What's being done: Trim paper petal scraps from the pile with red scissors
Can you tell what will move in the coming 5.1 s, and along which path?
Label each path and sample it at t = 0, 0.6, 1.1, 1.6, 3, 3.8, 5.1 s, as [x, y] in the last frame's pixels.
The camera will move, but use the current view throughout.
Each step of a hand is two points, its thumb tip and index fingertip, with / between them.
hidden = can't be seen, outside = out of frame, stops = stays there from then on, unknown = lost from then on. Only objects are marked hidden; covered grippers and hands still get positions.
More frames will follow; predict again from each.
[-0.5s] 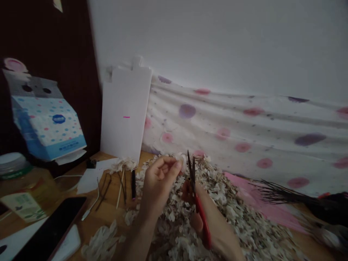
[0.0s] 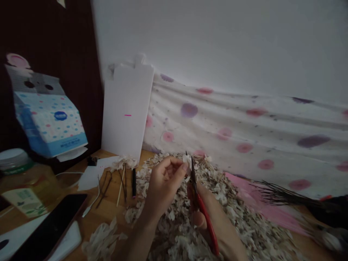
small white paper petal: [186, 161] [185, 165] [184, 163] [182, 167] [186, 172] [184, 167] [180, 164]
left hand: [188, 163]/[185, 168] [186, 164]/[183, 168] [184, 165]/[181, 169] [184, 170]/[179, 175] [189, 176]/[182, 182] [184, 161]/[181, 169] [181, 160]/[179, 168]
right hand: [198, 219]/[190, 203] [198, 215]/[197, 209] [194, 211]/[201, 212] [202, 223]/[202, 213] [203, 225]/[194, 210] unknown

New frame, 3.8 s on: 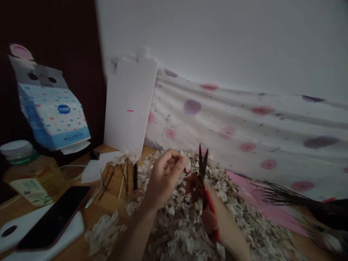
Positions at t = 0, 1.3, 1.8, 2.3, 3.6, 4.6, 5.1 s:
red-handled scissors: hidden [197, 194] [210, 186] hidden [190, 195] [225, 184] [235, 185]
small white paper petal: [187, 163] [183, 160] [183, 156] [180, 155] [179, 155] [201, 173] [203, 177]
left hand: [187, 157]/[184, 165] [184, 157]/[181, 164] [184, 154]/[183, 163] [182, 152]/[181, 159] [179, 154]/[179, 157] [201, 164]/[198, 171] [198, 173]/[195, 179]

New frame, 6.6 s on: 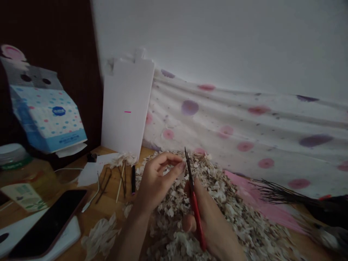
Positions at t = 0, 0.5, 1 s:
red-handled scissors: [194, 196] [195, 195] [204, 191]
right hand: [177, 213]/[185, 198] [176, 204]/[191, 199] [185, 193]/[204, 203]

